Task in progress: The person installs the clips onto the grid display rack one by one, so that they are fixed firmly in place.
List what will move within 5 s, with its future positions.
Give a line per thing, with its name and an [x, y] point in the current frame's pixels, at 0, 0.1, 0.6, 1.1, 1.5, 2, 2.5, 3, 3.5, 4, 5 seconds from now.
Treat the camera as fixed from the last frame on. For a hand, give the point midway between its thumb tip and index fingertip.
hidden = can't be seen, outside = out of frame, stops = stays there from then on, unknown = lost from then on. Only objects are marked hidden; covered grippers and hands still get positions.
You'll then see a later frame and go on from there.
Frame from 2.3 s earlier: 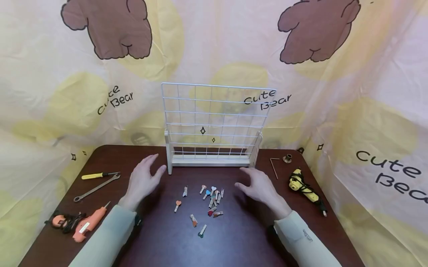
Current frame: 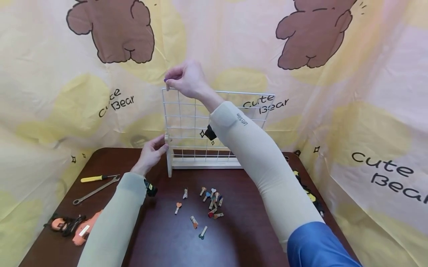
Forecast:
orange heart clip: [217, 197] [217, 197] [217, 197] [217, 197] [215, 196] [215, 188] [213, 185] [191, 116] [176, 86] stops
pale lavender heart clip: [213, 192] [213, 192] [213, 192] [213, 192] [213, 192] [213, 192] [213, 192] [213, 192] [213, 192] [213, 192] [204, 191]
right hand: [168, 82] [168, 83] [197, 109] [222, 193] [218, 196] [218, 189] [215, 184] [193, 116] [181, 82] [191, 98] [212, 193]

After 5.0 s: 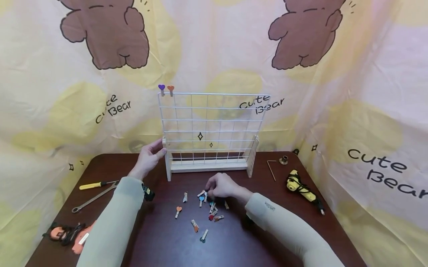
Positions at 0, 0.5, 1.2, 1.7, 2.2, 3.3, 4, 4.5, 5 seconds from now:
pale lavender heart clip: [203, 193] [203, 192] [180, 87] [179, 91] stops
navy heart clip: [226, 205] [226, 205] [226, 205] [226, 205] [226, 205] [196, 110] [187, 90] stops
right hand: [211, 194] [210, 191] [181, 85] [180, 86] [217, 176] [197, 109] [191, 82] [206, 172] [203, 192]

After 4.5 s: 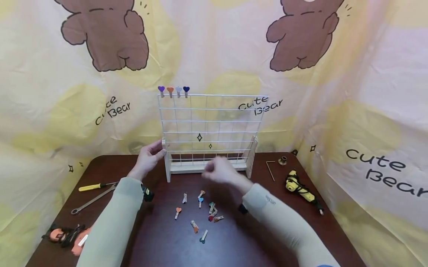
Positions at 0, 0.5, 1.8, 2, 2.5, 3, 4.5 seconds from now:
orange heart clip: [201, 194] [201, 195] [198, 87] [195, 89] stops
sky blue heart clip: [201, 201] [201, 201] [201, 201] [201, 201] [201, 201] [204, 202] [205, 88]
right hand: [206, 173] [203, 194] [199, 85] [196, 84] [200, 94] [209, 198] [206, 86]

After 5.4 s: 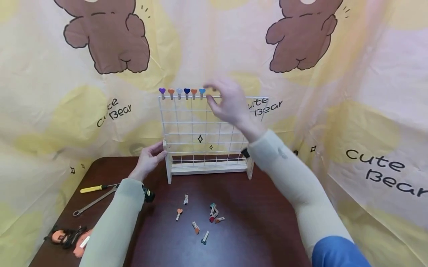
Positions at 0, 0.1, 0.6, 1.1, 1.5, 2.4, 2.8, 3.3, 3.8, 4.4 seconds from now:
peach heart clip: [215, 214] [215, 214] [213, 213] [214, 197] [216, 167] [214, 93] stops
teal heart clip: [213, 208] [213, 208] [213, 208] [213, 208] [213, 208] [213, 208] [213, 208] [213, 208] [211, 208] [214, 158]
right hand: [208, 94] [212, 118] [214, 213] [217, 198] [219, 168] [217, 94] [216, 94] [216, 95] [213, 209] [214, 158]

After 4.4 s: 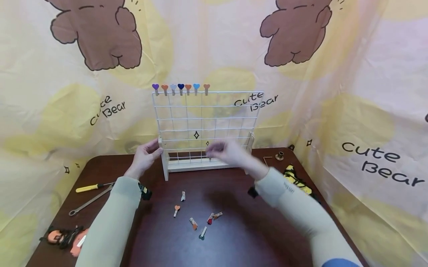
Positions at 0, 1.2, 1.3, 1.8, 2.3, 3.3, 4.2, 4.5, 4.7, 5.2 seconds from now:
teal heart clip: [209, 154] [215, 89] stops
orange heart clip: [217, 215] [217, 215] [217, 215] [216, 215] [224, 118] [222, 89] stops
red heart clip: [211, 220] [211, 220] [211, 220] [211, 220] [211, 220] [211, 220] [208, 218] [213, 187] [223, 139] [229, 88]
right hand: [210, 155] [215, 135] [211, 171] [218, 219] [224, 117] [215, 142] [210, 219] [215, 189] [223, 140] [230, 86]

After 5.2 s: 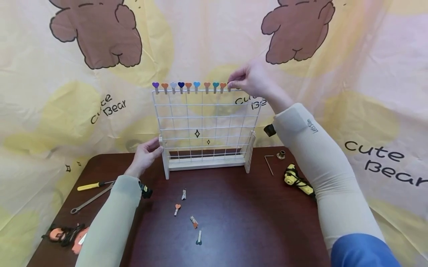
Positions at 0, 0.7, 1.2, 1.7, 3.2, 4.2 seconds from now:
orange heart clip: [195, 222] [195, 222] [194, 222] [214, 180] [240, 86] [240, 86]
dark green heart clip: [199, 238] [199, 238] [199, 238] [199, 238] [199, 238] [207, 205]
right hand: [231, 85] [202, 178] [196, 222] [215, 184] unknown

